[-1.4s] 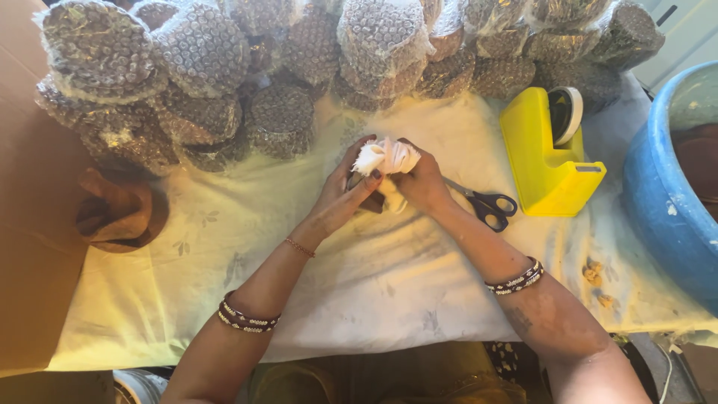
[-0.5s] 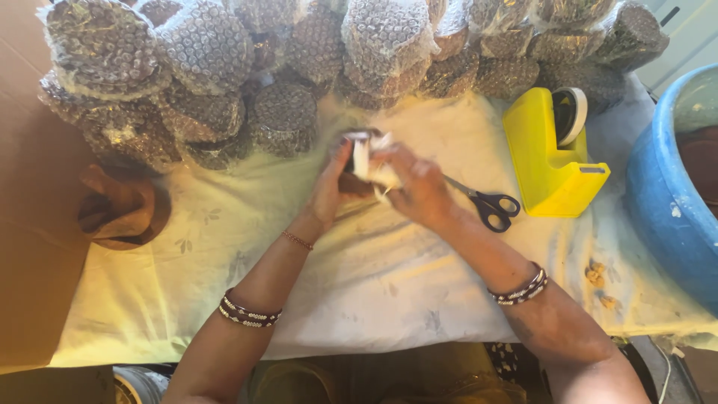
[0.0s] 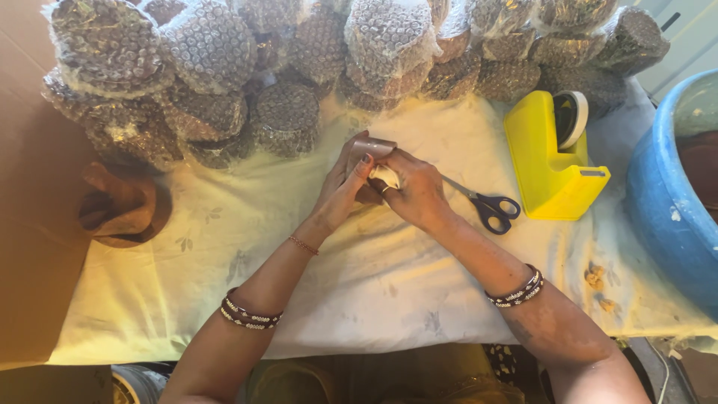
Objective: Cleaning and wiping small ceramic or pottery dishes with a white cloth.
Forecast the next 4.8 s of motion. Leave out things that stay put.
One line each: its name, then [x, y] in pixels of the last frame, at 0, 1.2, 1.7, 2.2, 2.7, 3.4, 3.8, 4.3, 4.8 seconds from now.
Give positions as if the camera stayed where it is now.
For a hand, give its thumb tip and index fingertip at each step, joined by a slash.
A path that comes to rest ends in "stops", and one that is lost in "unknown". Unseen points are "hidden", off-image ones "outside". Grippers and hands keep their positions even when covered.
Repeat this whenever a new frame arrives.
small brown ceramic dish: [371, 164] [370, 164] [381, 187] [381, 189] [361, 159] [370, 173] [364, 165] [367, 177] [366, 168]
white wiping cloth: [385, 177] [391, 188] [381, 148] [391, 154] [400, 145] [385, 194] [381, 211] [389, 159] [389, 162]
left hand: [367, 157]/[368, 132] [363, 159]/[370, 130] [371, 160]/[379, 145] [364, 155]/[390, 155] [357, 146]/[359, 133] [364, 153]/[374, 149] [356, 151]/[362, 135] [365, 155]/[366, 130] [361, 149]/[361, 129]
right hand: [385, 186]/[374, 158] [389, 173]/[371, 157] [401, 167]/[398, 128] [404, 175]/[396, 139] [400, 167]/[413, 127] [391, 188]/[381, 167] [377, 194]/[360, 181] [390, 163]/[380, 148] [401, 179]/[388, 153]

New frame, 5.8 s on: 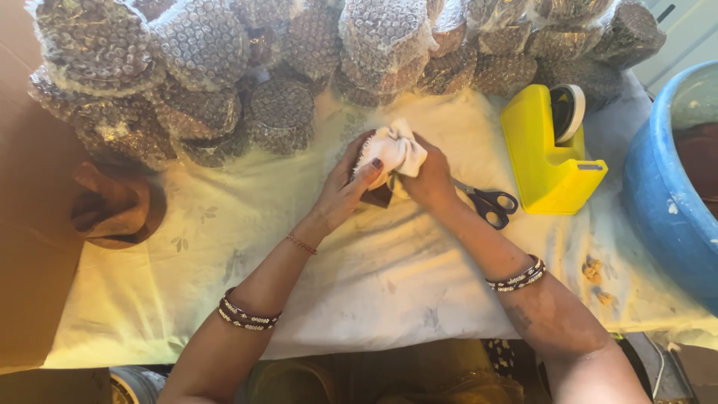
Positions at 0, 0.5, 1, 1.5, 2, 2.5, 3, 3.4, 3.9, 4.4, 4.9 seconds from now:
small brown ceramic dish: [375, 186] [372, 186] [366, 176] [347, 148] [351, 145] [353, 154] [362, 166] [357, 152] [356, 151] [334, 149] [375, 183]
white wiping cloth: [392, 153] [387, 164] [381, 178] [381, 164] [365, 187] [382, 172] [381, 193] [386, 183] [373, 177] [376, 169] [388, 155]
left hand: [378, 164]/[374, 134] [376, 167]/[376, 143] [361, 158]/[389, 163] [356, 150]/[335, 126] [342, 145]/[339, 123] [350, 147]/[345, 126] [365, 155]/[365, 131] [350, 146]/[352, 120] [364, 155]/[353, 122] [310, 130]/[323, 126] [369, 160]/[379, 150]
right hand: [393, 163]/[395, 139] [388, 166]/[389, 140] [383, 171]/[381, 143] [388, 160]/[408, 129] [367, 191]/[373, 159] [379, 169]/[395, 146] [370, 189]/[373, 159] [390, 166]/[378, 154] [374, 182]/[369, 161] [390, 180]/[385, 151] [398, 165]/[391, 136]

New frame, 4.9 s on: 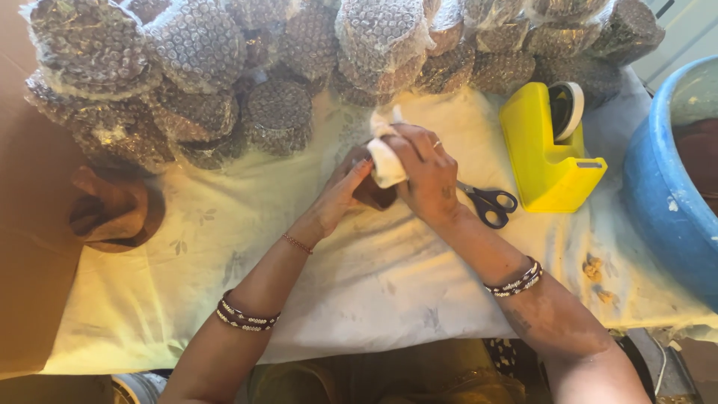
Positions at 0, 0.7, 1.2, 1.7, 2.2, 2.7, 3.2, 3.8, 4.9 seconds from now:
small brown ceramic dish: [374, 183] [334, 149] [347, 157] [368, 165] [370, 163] [355, 154] [371, 181] [375, 186] [376, 176]
white wiping cloth: [386, 155] [373, 168] [385, 149] [378, 186] [374, 197] [386, 189] [384, 155] [384, 159] [394, 158]
left hand: [367, 160]/[377, 149] [312, 134]/[318, 124] [320, 140]/[345, 137] [356, 153]/[363, 132] [362, 158]/[361, 130] [340, 143]/[346, 125] [354, 153]/[366, 138] [371, 169]/[378, 152] [375, 170]/[369, 139]
right hand: [396, 164]/[389, 136] [381, 186]/[381, 133] [389, 174]/[394, 140] [386, 191]/[370, 161] [378, 198]/[358, 174] [386, 180]/[371, 158] [402, 171]/[379, 137] [395, 165]/[383, 144] [399, 167]/[390, 142]

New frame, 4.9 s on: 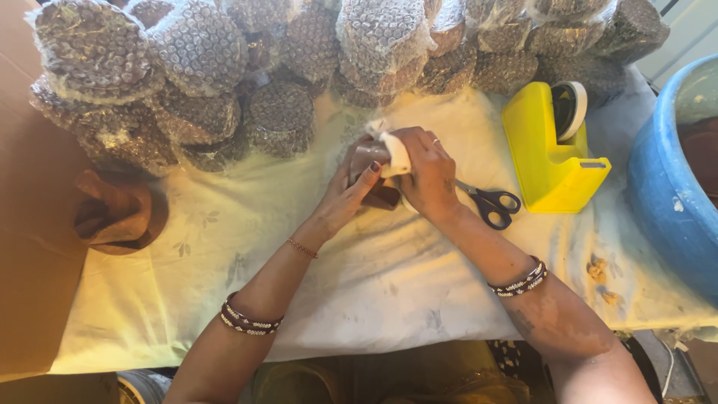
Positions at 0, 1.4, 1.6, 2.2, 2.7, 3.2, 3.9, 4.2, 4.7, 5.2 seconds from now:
small brown ceramic dish: [376, 173] [374, 186] [372, 171] [332, 148] [367, 177] [369, 165] [374, 182] [375, 178] [368, 167] [371, 187]
white wiping cloth: [394, 154] [384, 161] [396, 155] [376, 173] [372, 168] [387, 193] [386, 155] [395, 154] [406, 154] [389, 162]
left hand: [375, 166]/[369, 136] [368, 163]/[383, 161] [370, 162]/[378, 142] [316, 132]/[338, 120] [354, 149]/[380, 148] [366, 162]/[365, 130] [366, 159]/[377, 146] [365, 156]/[375, 135] [364, 155]/[363, 129] [365, 162]/[384, 161]
right hand: [399, 163]/[390, 138] [392, 166]/[384, 143] [392, 162]/[391, 138] [387, 193]/[369, 156] [388, 185]/[374, 162] [378, 190]/[369, 179] [398, 162]/[385, 129] [403, 165]/[390, 137] [404, 157]/[397, 138] [401, 168]/[389, 139]

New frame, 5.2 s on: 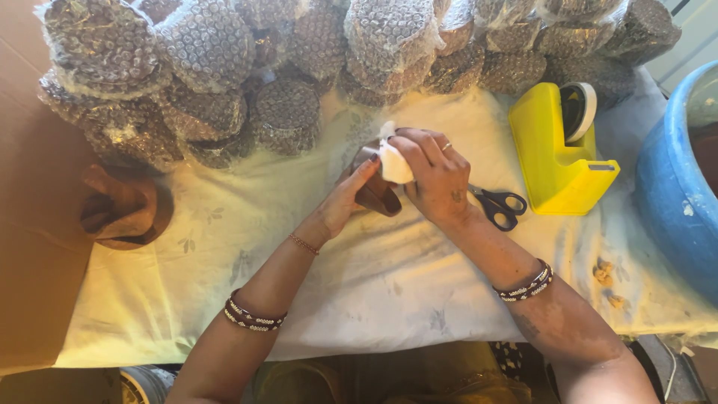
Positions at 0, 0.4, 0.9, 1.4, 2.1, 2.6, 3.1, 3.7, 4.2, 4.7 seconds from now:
small brown ceramic dish: [376, 185] [367, 163] [367, 172] [367, 163] [376, 191] [381, 186] [383, 175] [376, 190] [374, 176] [387, 174]
white wiping cloth: [394, 160] [394, 169] [370, 179] [382, 190] [377, 169] [394, 158] [410, 148] [386, 165] [395, 163] [410, 171]
left hand: [370, 160]/[389, 160] [350, 145]/[361, 123] [348, 147]/[375, 139] [362, 158]/[363, 124] [371, 162]/[378, 146] [373, 166]/[383, 140] [387, 172]/[377, 134] [366, 160]/[384, 154] [368, 161]/[381, 144] [393, 183]/[377, 135]
right hand: [406, 166]/[394, 137] [399, 177]/[398, 148] [382, 183]/[368, 160] [382, 196]/[368, 173] [387, 173]/[376, 145] [395, 165]/[393, 142] [412, 161]/[402, 137] [398, 168]/[389, 146] [398, 175]/[394, 148] [400, 167]/[395, 148]

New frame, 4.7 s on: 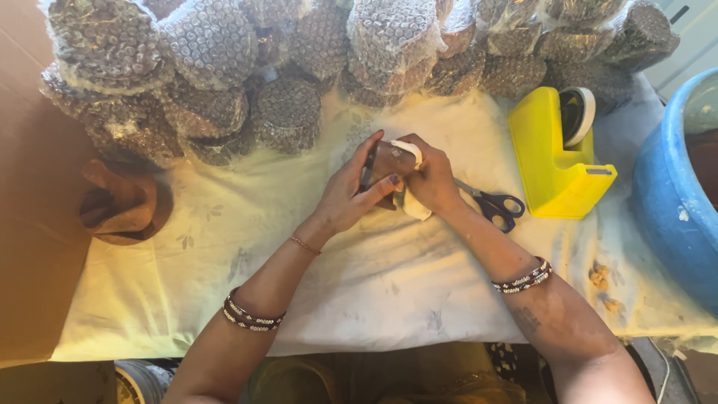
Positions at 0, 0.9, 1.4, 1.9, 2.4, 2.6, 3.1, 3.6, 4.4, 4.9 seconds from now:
small brown ceramic dish: [388, 171] [376, 159] [384, 191] [382, 172] [382, 180] [370, 160] [383, 179] [374, 165] [364, 165] [360, 162]
white wiping cloth: [411, 168] [413, 152] [387, 159] [408, 155] [398, 153] [415, 149] [400, 150] [400, 155] [396, 162] [393, 159]
left hand: [394, 180]/[378, 131] [389, 169]/[360, 117] [381, 164]/[391, 152] [397, 181]/[381, 127] [391, 176]/[367, 128] [380, 161]/[351, 114] [390, 171]/[384, 141] [367, 153]/[364, 133] unknown
right hand: [401, 164]/[397, 145] [405, 161]/[395, 135] [408, 169]/[393, 143] [402, 167]/[397, 145] [407, 166]/[398, 139] [409, 155]/[404, 133] [408, 155]/[406, 128] [400, 169]/[399, 142] stops

